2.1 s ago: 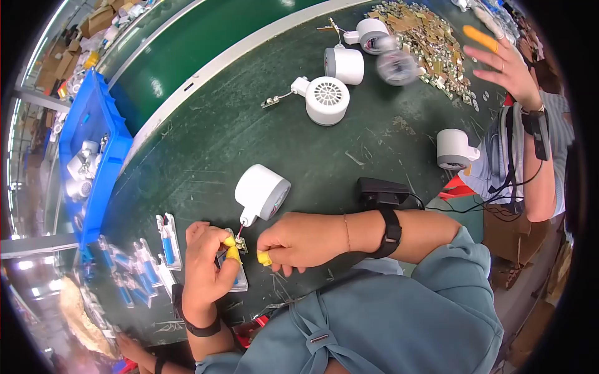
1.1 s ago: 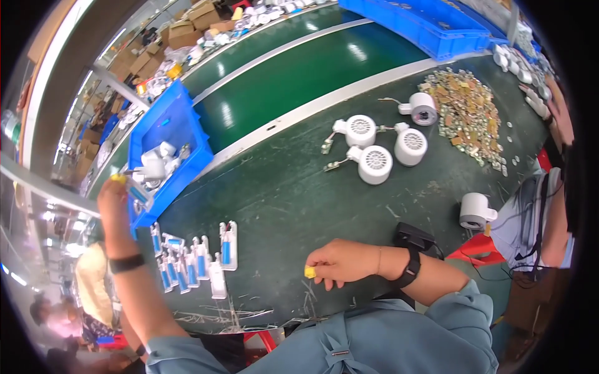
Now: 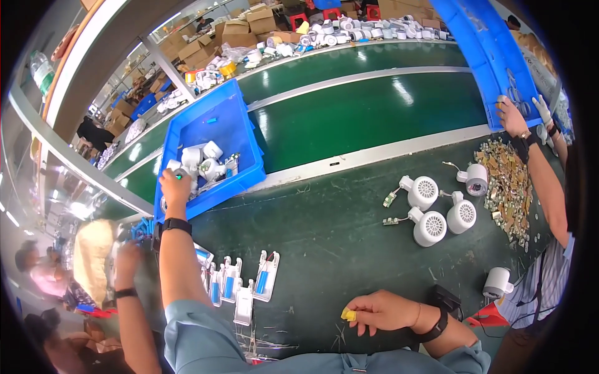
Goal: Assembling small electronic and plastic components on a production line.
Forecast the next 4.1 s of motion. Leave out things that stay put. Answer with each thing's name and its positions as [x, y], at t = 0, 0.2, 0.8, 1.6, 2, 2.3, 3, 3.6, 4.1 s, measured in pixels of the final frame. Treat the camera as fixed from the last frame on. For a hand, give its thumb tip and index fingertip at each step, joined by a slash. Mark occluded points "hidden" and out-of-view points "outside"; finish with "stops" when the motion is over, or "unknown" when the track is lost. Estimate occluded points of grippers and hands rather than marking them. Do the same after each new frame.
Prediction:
white fan head with wired circuit board: [181, 176] [130, 166] [142, 276] [152, 276] stops
white handle shell with blue battery: hidden hidden [161, 305] [174, 316] stops
white fan head with wired circuit board: [430, 228] [430, 228] [430, 228] [430, 228] [384, 242] [365, 252] stops
white handle shell with blue battery: [266, 277] [266, 277] [266, 277] [297, 290] [309, 295] [312, 300] [322, 307] [330, 312] [326, 307]
left hand: [187, 176]/[168, 171] [138, 165]/[116, 164] [138, 268]/[131, 257] [292, 271]/[296, 265] [310, 285]/[316, 275] [316, 295]/[323, 285] [337, 307]/[341, 297] [329, 304]/[333, 298] [330, 307]/[335, 295]
right hand: [352, 316]/[344, 318] [353, 317]/[345, 318] [353, 313]/[343, 314] [390, 220]/[384, 219] [360, 276]/[352, 274] [356, 302]/[351, 299] [357, 303]/[353, 301] [353, 300]/[344, 301] [354, 305]/[346, 310]

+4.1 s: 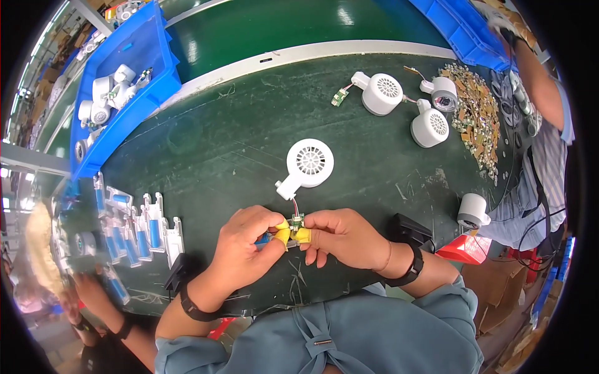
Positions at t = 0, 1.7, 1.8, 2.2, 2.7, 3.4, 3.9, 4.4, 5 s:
white fan head with wired circuit board: [310, 163] [295, 182] [294, 181] [297, 182] [292, 212] [194, 223] [119, 248] [77, 262] [77, 262]
white handle shell with blue battery: [271, 241] [269, 251] [269, 251] [286, 263] [319, 285] [175, 286] [80, 249] stops
white fan head with wired circuit board: [382, 94] [382, 94] [382, 94] [382, 94] [382, 94] [382, 94] [382, 94] [379, 96] [321, 123]
white plastic handle shell: [174, 241] [174, 241] [174, 241] [174, 241] [174, 241] [174, 241] [174, 241] [187, 239] [226, 202]
left hand: [277, 239]/[281, 223] [262, 254]/[273, 243] [263, 254]/[273, 243] [265, 251]/[265, 236] [250, 241]/[261, 223] [119, 267]/[125, 234] [65, 254]/[55, 250] [188, 264]/[184, 249] [216, 224]/[216, 204]
right hand: [307, 234]/[299, 242] [291, 247]/[283, 254] [291, 247]/[283, 254] [295, 254]/[286, 257] [292, 257]/[283, 259] [292, 253]/[274, 241] [335, 111]/[329, 110] [335, 113]/[325, 117] [317, 179]/[308, 186]

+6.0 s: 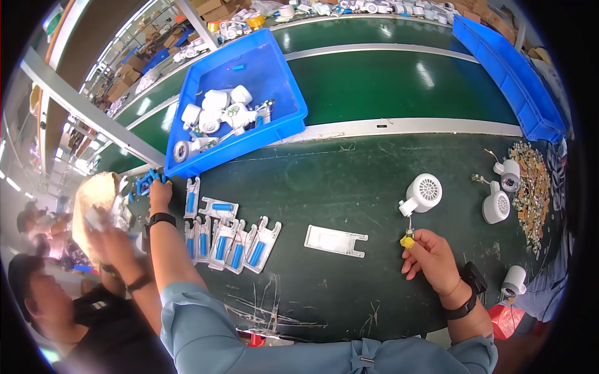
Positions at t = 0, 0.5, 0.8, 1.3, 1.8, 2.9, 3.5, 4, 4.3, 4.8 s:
blue battery with wires: hidden [140, 166] [336, 306] [319, 272] [301, 257] [346, 292] [345, 290] [355, 296] [358, 299] [262, 238]
blue battery with wires: hidden [156, 184] [351, 260] [371, 281] [365, 282] [387, 294] [394, 298] [395, 302] [395, 297] [401, 289]
left hand: [165, 184]/[159, 180] [145, 178]/[147, 171] [319, 308]/[332, 296] [314, 279]/[319, 264] [292, 271]/[303, 251] [353, 286]/[369, 270] [355, 283]/[368, 270] [364, 277]/[375, 270] [363, 280]/[376, 274] [274, 213]/[276, 213]
right hand: [408, 242]/[405, 247] [408, 241]/[404, 245] [403, 241]/[397, 242] [377, 280]/[382, 264] [380, 268]/[374, 266] [380, 267]/[369, 261] [382, 263]/[369, 257] [383, 265]/[367, 261] [389, 257]/[374, 252] [397, 247]/[384, 244]

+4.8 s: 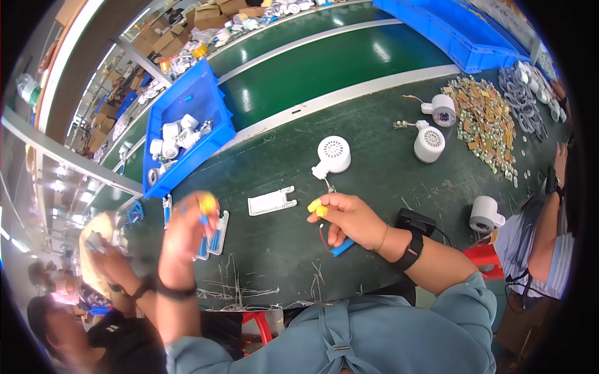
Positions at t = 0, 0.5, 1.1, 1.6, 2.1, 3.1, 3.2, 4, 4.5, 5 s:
white fan head with wired circuit board: [333, 154] [333, 154] [333, 154] [332, 154] [329, 159] [315, 186] [315, 187] [316, 186] [316, 192] [314, 193]
blue battery with wires: [343, 247] [333, 243] [319, 251] [299, 239] [306, 241] hidden hidden [272, 226] stops
left hand: [206, 199]/[212, 201] [181, 156]/[187, 147] [304, 253]/[311, 240] [288, 244]/[289, 223] [282, 242]/[284, 227] [305, 257]/[316, 254] [301, 256]/[313, 251] [297, 244]/[300, 230] [301, 251]/[301, 239] [298, 248]/[301, 239]
right hand: [322, 208]/[313, 209] [318, 213]/[309, 214] [324, 201]/[316, 201] [332, 202]/[332, 202] [331, 205]/[327, 207] [313, 231]/[308, 237] [314, 230]/[308, 235] [320, 235]/[312, 239] [320, 243]/[316, 245] [318, 243]/[318, 247]

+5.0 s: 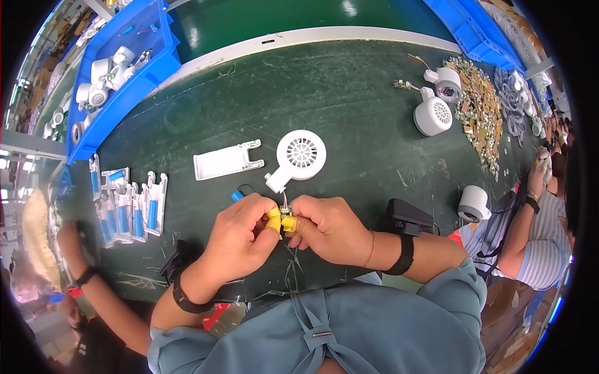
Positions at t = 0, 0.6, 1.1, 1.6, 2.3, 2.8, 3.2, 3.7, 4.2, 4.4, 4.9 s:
white fan head with wired circuit board: [300, 155] [297, 161] [296, 161] [296, 162] [226, 207] [68, 183] [70, 190] [72, 196] [74, 201] [69, 205] [85, 203]
blue battery with wires: [238, 196] [242, 191] [237, 191] [235, 192] [214, 232] [62, 197] hidden hidden hidden hidden [50, 204]
left hand: [269, 225]/[274, 214] [258, 236]/[270, 221] [254, 235]/[266, 220] [252, 232]/[265, 218] [154, 207]/[177, 190] [41, 192]/[46, 184] [76, 179]/[74, 171] [201, 216]/[208, 197] [90, 196]/[84, 192] [80, 199]/[79, 200] [31, 214]/[40, 190]
right hand: [295, 219]/[294, 223] [292, 227]/[279, 233] [291, 227]/[278, 232] [296, 235]/[288, 239] [293, 237]/[276, 226] [293, 232]/[279, 228] [293, 231]/[278, 229] [397, 100]/[399, 78] [284, 175]/[275, 148] [287, 174]/[277, 151] [236, 222]/[201, 142]

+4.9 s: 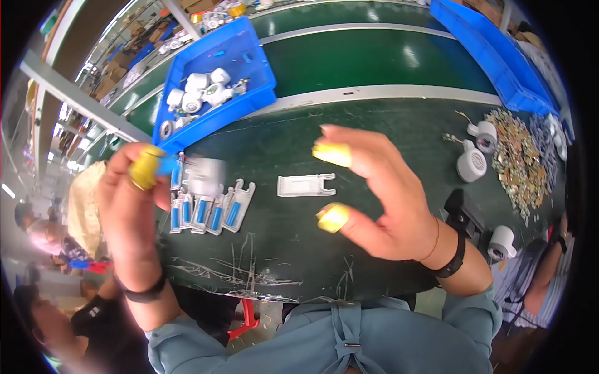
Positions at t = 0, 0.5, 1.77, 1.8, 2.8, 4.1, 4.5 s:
white fan head with wired circuit board: [204, 176] [441, 198] [408, 197] [409, 195] [128, 182] [137, 205] hidden
white plastic handle shell: [304, 185] [306, 185] [330, 222] [331, 222] hidden [162, 208] [162, 208]
blue battery with wires: [166, 165] [338, 201] [318, 224] [318, 224] hidden [160, 214] [160, 214]
white fan head with wired circuit board: [471, 165] [471, 165] [471, 165] [471, 165] [471, 165] [369, 165] [388, 170]
white handle shell with blue battery: [238, 207] [238, 207] [238, 207] [238, 207] [238, 207] [311, 222] [339, 238]
white handle shell with blue battery: [217, 213] [217, 213] [217, 213] [217, 213] [217, 213] [286, 215] [322, 217]
white handle shell with blue battery: [201, 209] [201, 209] [201, 209] [201, 209] [201, 209] [288, 178] [354, 174]
white handle shell with blue battery: [186, 209] [186, 209] [186, 209] [186, 209] [186, 209] [270, 175] [339, 158]
white handle shell with blue battery: [176, 214] [176, 214] [176, 214] [176, 214] [176, 214] hidden [295, 159]
white handle shell with blue battery: [200, 175] [200, 175] [200, 175] [200, 175] [200, 175] [285, 142] [370, 115]
white handle shell with blue battery: [177, 172] [177, 172] [177, 172] [177, 172] [177, 172] [250, 154] [332, 112]
left hand: [143, 165]/[157, 151] [318, 210]/[315, 168] [309, 239]/[308, 206] [309, 238]/[309, 205] [118, 191]/[118, 188] [257, 191]/[253, 172] [336, 205]/[339, 177]
right hand: [333, 210]/[328, 154] [369, 203]/[360, 194] [348, 235]/[338, 227] [348, 235]/[337, 226] [440, 136]/[450, 136] [404, 202]/[410, 198] [425, 192]/[428, 192]

